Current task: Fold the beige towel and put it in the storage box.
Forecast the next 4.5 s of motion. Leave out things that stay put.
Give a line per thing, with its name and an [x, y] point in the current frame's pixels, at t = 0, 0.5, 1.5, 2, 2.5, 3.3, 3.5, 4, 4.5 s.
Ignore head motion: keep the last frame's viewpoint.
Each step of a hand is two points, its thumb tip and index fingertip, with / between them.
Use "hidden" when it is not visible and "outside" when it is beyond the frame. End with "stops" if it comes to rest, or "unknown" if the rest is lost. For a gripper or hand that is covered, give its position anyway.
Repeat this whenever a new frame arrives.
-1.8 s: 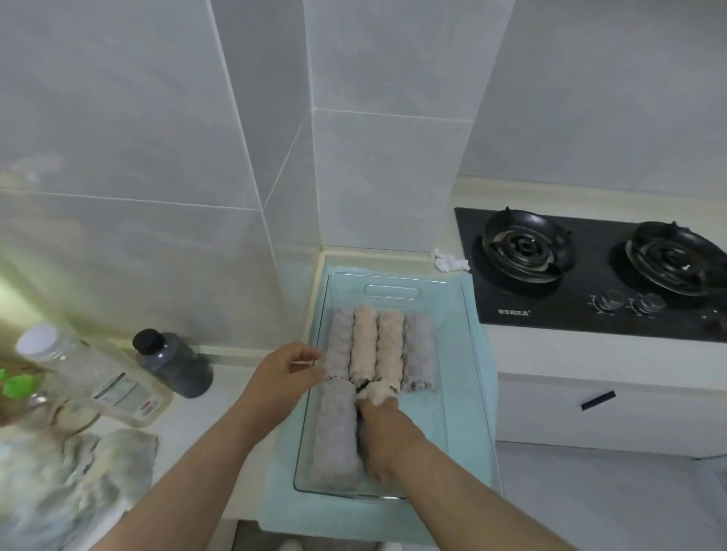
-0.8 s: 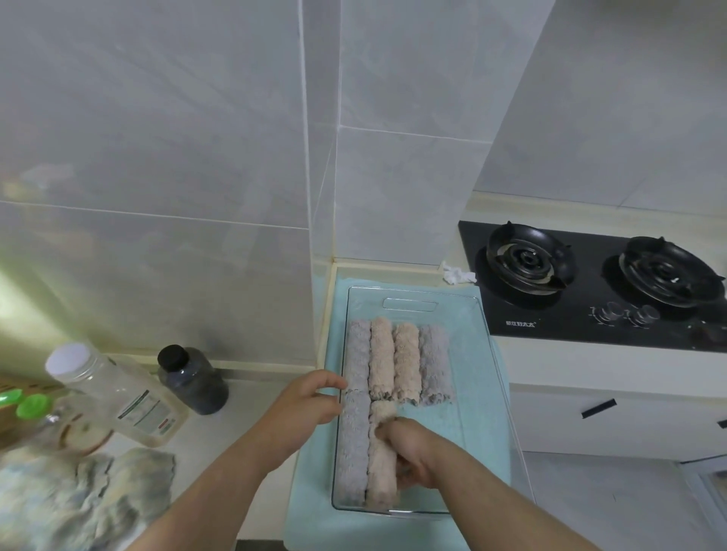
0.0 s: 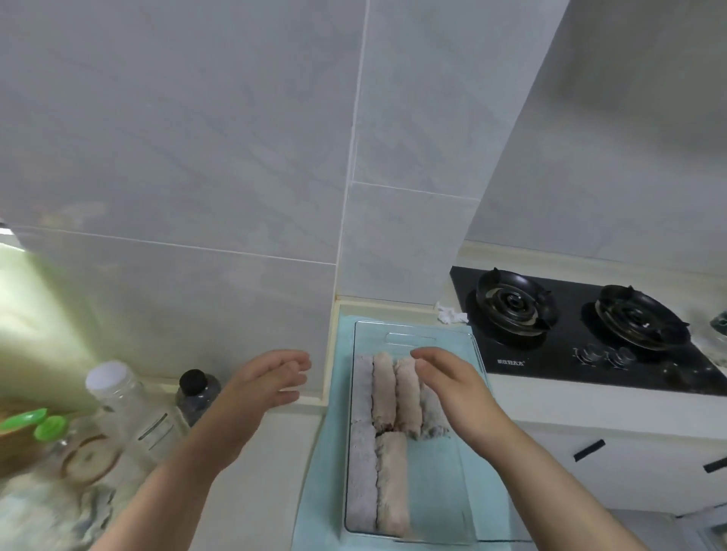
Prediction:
left hand: [297, 366]/[308, 357] [218, 510]/[234, 450] unknown
right hand: [417, 362]/[407, 352] [408, 388]/[391, 371] unknown

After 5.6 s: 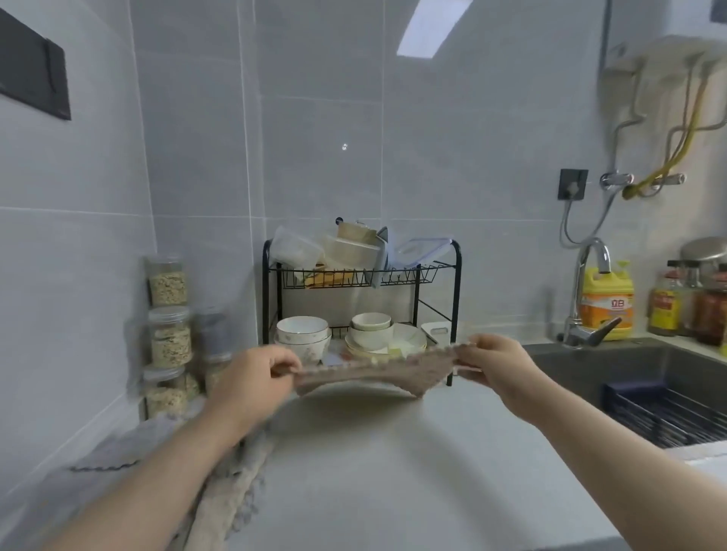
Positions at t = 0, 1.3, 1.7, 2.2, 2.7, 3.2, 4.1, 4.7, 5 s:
beige towel: [381, 373] [383, 477] [382, 464] [390, 478] [386, 490] [392, 495] [388, 488] [422, 479] [426, 480]
left hand: [291, 379]/[307, 376] [307, 403]/[305, 410] [296, 398]/[308, 394] [288, 446]/[295, 449] [279, 509]/[293, 516] [307, 502]/[316, 515] [344, 509]/[341, 467] [410, 521]/[389, 445] [417, 523]/[388, 443]
right hand: [456, 356]/[458, 359] [413, 389]/[416, 390] [430, 379]/[431, 382] [473, 433]/[472, 432] [502, 503]/[492, 502] [497, 489]/[495, 499] [461, 467]/[444, 427] [479, 458]/[470, 421] [480, 453]/[466, 417]

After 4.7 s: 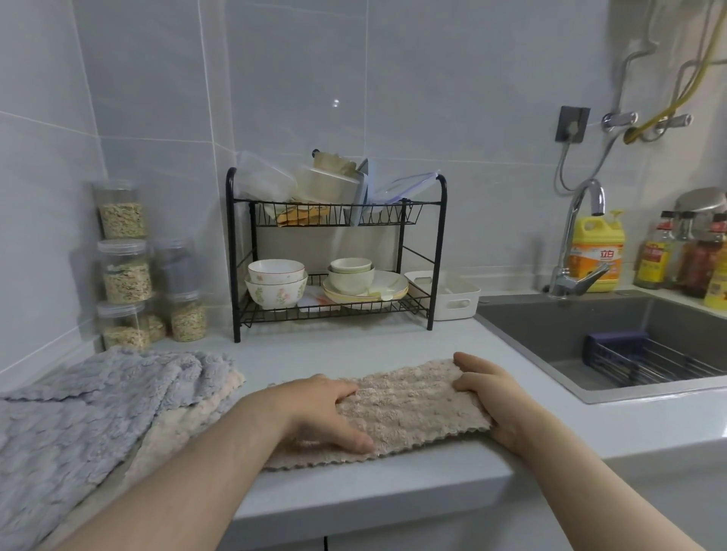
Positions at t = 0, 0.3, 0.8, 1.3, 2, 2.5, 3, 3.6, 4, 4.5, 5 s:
beige towel: [392, 411] [396, 412] [406, 404] [347, 432] [357, 415] [361, 417] [365, 431] [335, 372] [342, 370] [341, 369] [338, 375]
left hand: [375, 449]/[360, 380] [383, 451]/[360, 379] [284, 367]/[277, 383] [260, 376]/[244, 399] [303, 348]/[315, 346] [367, 448]/[339, 379] [349, 400]/[344, 393] [316, 374]/[314, 363] [321, 372]/[320, 360] [299, 381]/[314, 355] [323, 372]/[312, 347]
right hand: [452, 391]/[447, 358] [454, 386]/[443, 353] [463, 330]/[450, 296] [321, 380]/[330, 355] [373, 398]/[370, 372] [380, 403]/[385, 372] [410, 371]/[403, 352] [362, 372]/[362, 348] [369, 366]/[359, 352] [376, 377]/[359, 358] [363, 370]/[368, 345]

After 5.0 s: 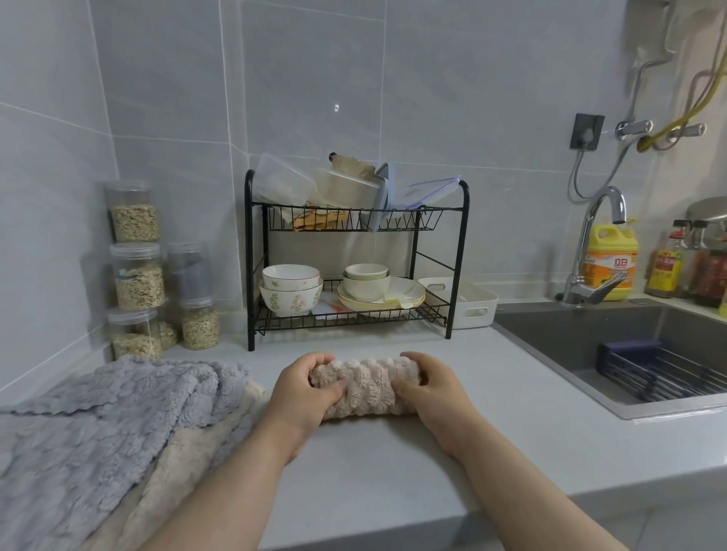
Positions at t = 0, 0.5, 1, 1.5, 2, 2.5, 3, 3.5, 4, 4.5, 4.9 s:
beige towel: [366, 387] [367, 382] [364, 372] [364, 380] [368, 395] [377, 374] [710, 173] outside outside outside outside
left hand: [350, 385]/[338, 358] [348, 391]/[340, 370] [338, 367]/[329, 353] [335, 381]/[333, 361] [342, 387]/[323, 355] [342, 356]/[335, 350] [656, 161]/[635, 155] outside outside outside outside
right hand: [391, 383]/[395, 356] [397, 390]/[396, 357] [396, 361]/[398, 348] [393, 388]/[399, 350] [399, 391]/[400, 354] [410, 343]/[409, 325] outside unknown

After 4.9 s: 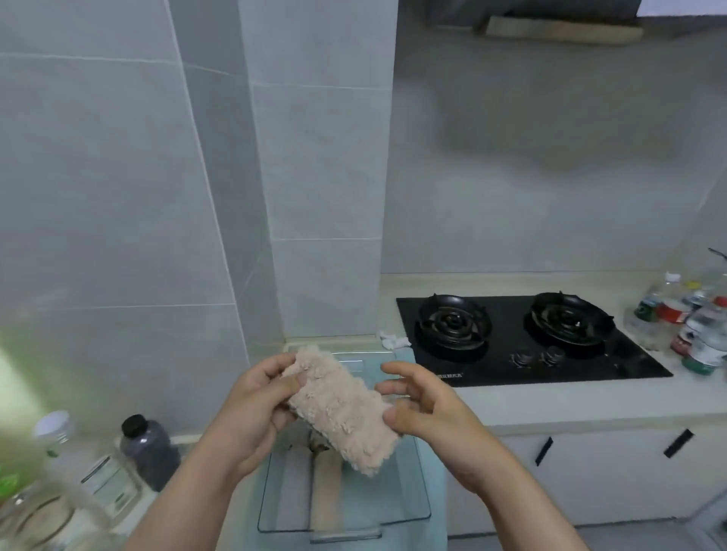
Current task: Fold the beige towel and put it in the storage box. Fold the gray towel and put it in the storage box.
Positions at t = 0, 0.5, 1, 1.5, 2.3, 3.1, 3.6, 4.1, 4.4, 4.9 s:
beige towel: [342, 409] [357, 402] [368, 470] [358, 506] [357, 509] [382, 475] hidden hidden hidden hidden
left hand: [305, 381]/[313, 362] [309, 351]/[310, 358] [271, 393]/[286, 401] [267, 394]/[285, 402] [264, 393]/[282, 402] [200, 436]/[195, 414] unknown
right hand: [386, 423]/[379, 374] [361, 403]/[349, 356] [360, 495]/[348, 454] [344, 476]/[335, 482] [323, 461]/[347, 469] [320, 367]/[305, 336] unknown

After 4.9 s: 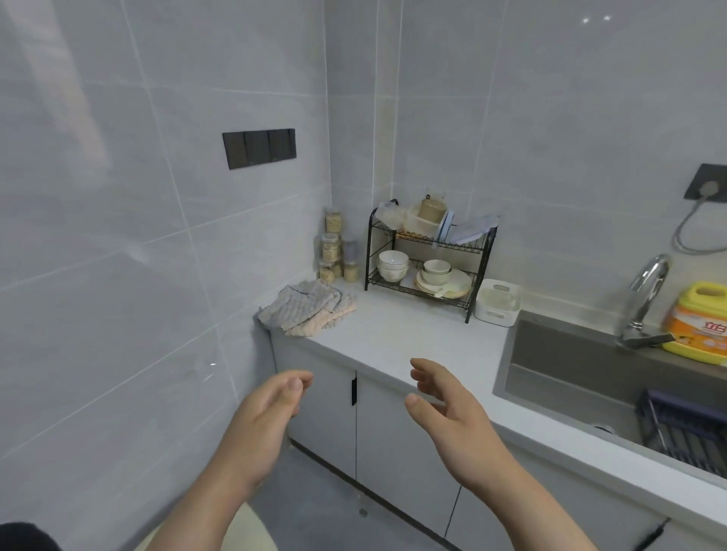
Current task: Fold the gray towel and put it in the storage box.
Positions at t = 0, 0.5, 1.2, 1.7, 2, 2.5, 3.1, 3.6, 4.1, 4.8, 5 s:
gray towel: [298, 304] [298, 304] [298, 304] [306, 302] [307, 303] [327, 258] [395, 287] [391, 331] [392, 340] [398, 354] [400, 351]
left hand: [298, 380]/[314, 374] [315, 281]/[326, 284] [309, 258]/[312, 255] [315, 288]/[314, 283] [307, 283]/[312, 281] [319, 238]/[321, 237] [359, 286]/[367, 290] [374, 326]/[385, 321] [375, 347]/[376, 334] [372, 347]/[378, 334] [379, 330]/[383, 325]
right hand: [409, 395]/[409, 357] [392, 293]/[389, 276] [340, 267]/[341, 266] [341, 291]/[339, 294] [344, 299]/[343, 298] [373, 261]/[370, 266] [421, 306]/[420, 308] [412, 339]/[417, 343] [405, 333]/[419, 326] [440, 325]/[446, 325] [443, 323]/[446, 323]

